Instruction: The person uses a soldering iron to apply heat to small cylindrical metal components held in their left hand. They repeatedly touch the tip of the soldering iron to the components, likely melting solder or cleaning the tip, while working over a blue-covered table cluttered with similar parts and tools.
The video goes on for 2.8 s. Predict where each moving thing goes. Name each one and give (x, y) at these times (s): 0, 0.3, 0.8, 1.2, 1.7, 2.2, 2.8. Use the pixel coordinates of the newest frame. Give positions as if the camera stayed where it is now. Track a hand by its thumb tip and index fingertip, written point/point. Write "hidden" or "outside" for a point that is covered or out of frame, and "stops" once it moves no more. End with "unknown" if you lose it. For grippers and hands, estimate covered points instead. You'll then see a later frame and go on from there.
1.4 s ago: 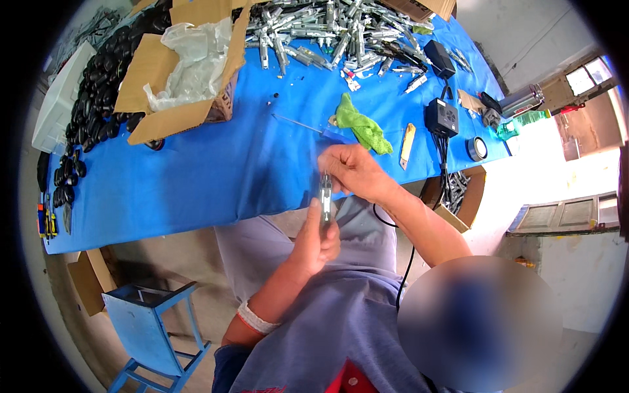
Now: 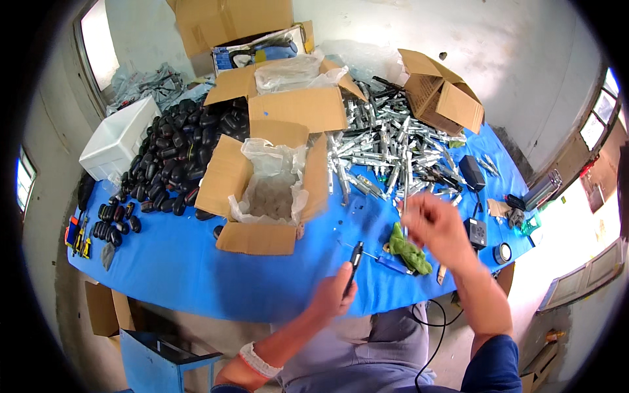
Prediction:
black and silver elongated component: (353, 268) (351, 256) (349, 271) (339, 274) (360, 283) (561, 152) hidden
small thin metal part: (405, 211) (338, 70) (289, 81) hidden hidden hidden hidden
left hand: (348, 264)/(351, 293) (345, 253)/(348, 280) (345, 257)/(351, 284) (333, 258)/(342, 282) (346, 265)/(357, 295) (306, 266)/(319, 287) (305, 276)/(321, 295)
right hand: (404, 216)/(403, 216) (334, 67)/(336, 73) (285, 77)/(293, 79) (306, 50)/(307, 62) (364, 272)/(360, 268) (566, 144)/(560, 146) (545, 93)/(536, 94)

